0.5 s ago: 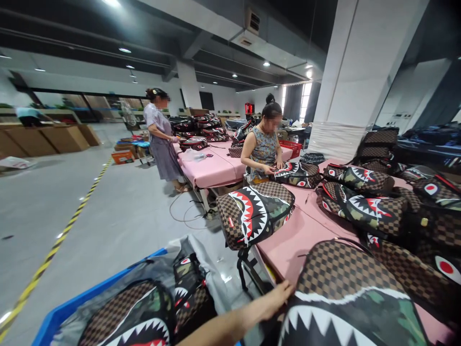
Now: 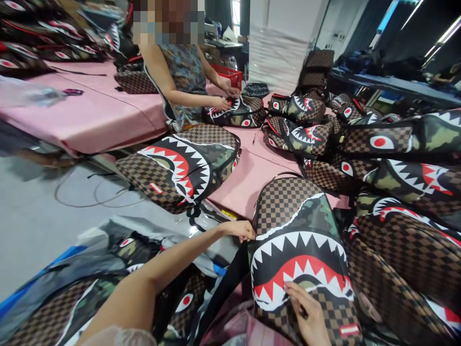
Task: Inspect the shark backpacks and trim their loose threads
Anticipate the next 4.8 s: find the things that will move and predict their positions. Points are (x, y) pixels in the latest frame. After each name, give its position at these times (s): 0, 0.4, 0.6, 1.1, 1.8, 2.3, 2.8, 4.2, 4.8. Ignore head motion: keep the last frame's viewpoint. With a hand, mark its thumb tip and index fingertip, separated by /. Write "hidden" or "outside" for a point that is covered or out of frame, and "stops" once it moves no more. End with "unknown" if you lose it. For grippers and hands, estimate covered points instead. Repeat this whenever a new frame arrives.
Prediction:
checkered shark backpack with red lining: (301, 259) (301, 259) (298, 257) (300, 259) (306, 298) (299, 282) (298, 260) (299, 248) (281, 265)
small metal thread snips: (303, 310) (305, 309) (300, 307) (294, 314) hidden hidden hidden hidden (358, 302)
left hand: (253, 240)/(249, 244) (253, 242)/(254, 245) (251, 227)/(251, 231) (256, 243)/(253, 246) (319, 294)/(327, 288) (306, 266)/(307, 257) (313, 339)/(309, 327) outside (268, 276)/(262, 273)
right hand: (291, 305)/(279, 296) (294, 300)/(286, 295) (290, 298)/(281, 294) (283, 309)/(275, 308) (333, 298)/(319, 281) outside/(324, 344) (345, 327)/(333, 331) (356, 314)/(359, 325) (346, 301)/(348, 280)

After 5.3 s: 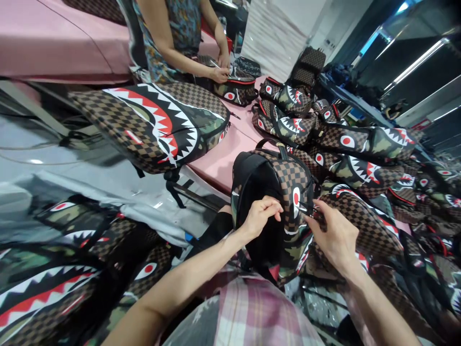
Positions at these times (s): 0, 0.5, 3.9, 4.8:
checkered shark backpack with red lining: (274, 211) (276, 209) (288, 205) (263, 224)
small metal thread snips: (311, 213) hidden hidden (275, 231)
left hand: (280, 205)/(280, 217) (290, 201)/(293, 209) unknown
right hand: (309, 215)/(312, 202) (311, 203)/(304, 196) (313, 256)/(302, 238) (282, 232)/(274, 226)

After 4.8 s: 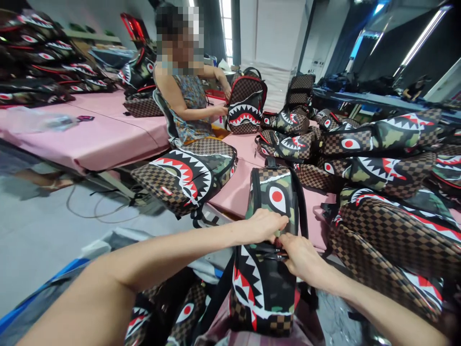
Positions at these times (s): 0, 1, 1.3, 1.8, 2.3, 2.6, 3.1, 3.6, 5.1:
checkered shark backpack with red lining: (268, 248) (282, 232) (278, 230) (277, 226) (273, 227) (273, 229) (271, 228) (270, 227) (326, 229)
small metal thread snips: (281, 254) (300, 284) (292, 310) (291, 307) (285, 304) (292, 286) hidden hidden (358, 291)
left hand: (277, 239)/(281, 228) (268, 269)/(272, 263) (260, 282)/(267, 291) (261, 278)/(269, 283) (253, 268)/(258, 272) (261, 266)/(262, 271) (262, 267)/(261, 274) (259, 261)/(262, 268) (304, 221)/(300, 191)
right hand: (288, 255)/(280, 248) (298, 275)/(292, 276) (295, 287)/(293, 296) (294, 282)/(292, 292) (291, 279)/(289, 285) (293, 283)/(287, 272) (286, 269)/(290, 275) (288, 267)/(288, 270) (335, 254)/(356, 228)

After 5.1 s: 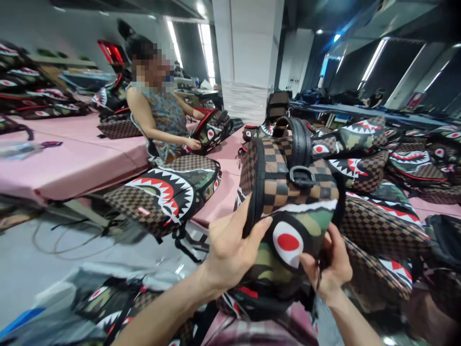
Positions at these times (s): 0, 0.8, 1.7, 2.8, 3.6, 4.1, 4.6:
checkered shark backpack with red lining: (287, 223) (279, 209) (271, 213) (281, 208) (297, 209) (303, 221) (304, 224)
small metal thread snips: (319, 274) (328, 227) (294, 201) hidden hidden (341, 209) (341, 209)
left hand: (263, 217)/(259, 193) (273, 189)/(274, 192) (267, 186)/(265, 198) (288, 144)/(285, 144) (330, 197)/(322, 194) (327, 189)/(320, 196) (333, 186)/(324, 194)
right hand: (300, 245)/(316, 219) (315, 213)/(305, 202) (294, 202)/(295, 201) (343, 190)/(338, 188) (341, 198)/(330, 198) (340, 209)/(335, 206) (350, 211)/(344, 212)

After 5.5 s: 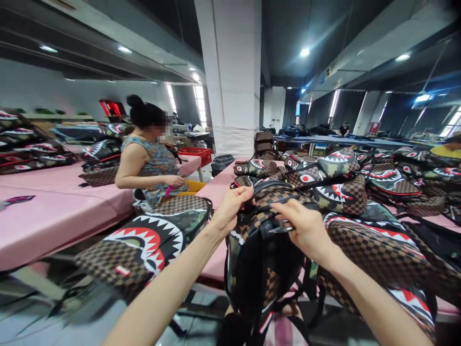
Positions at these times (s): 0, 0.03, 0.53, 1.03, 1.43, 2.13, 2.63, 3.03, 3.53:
checkered shark backpack with red lining: (268, 252) (266, 252) (250, 262) (260, 261) (269, 253) (261, 256) (262, 265) (257, 269) (256, 257)
small metal thread snips: (282, 227) (274, 229) (246, 241) (317, 210) (317, 207) (292, 184) (259, 196) (282, 188) (311, 177)
left hand: (257, 189)/(253, 199) (256, 189)/(253, 199) (248, 194)/(245, 200) (247, 197)/(244, 204) (298, 241)/(297, 216) (287, 268)/(270, 216) (278, 278)/(264, 233) (266, 312)/(252, 275) (270, 201)/(252, 214)
right hand: (289, 215)/(276, 208) (281, 218)/(267, 211) (247, 235)/(245, 227) (310, 210)/(306, 206) (308, 207)/(306, 209) (275, 190)/(276, 194) (252, 204)/(252, 208) (243, 201)/(254, 208) (294, 182)/(294, 194)

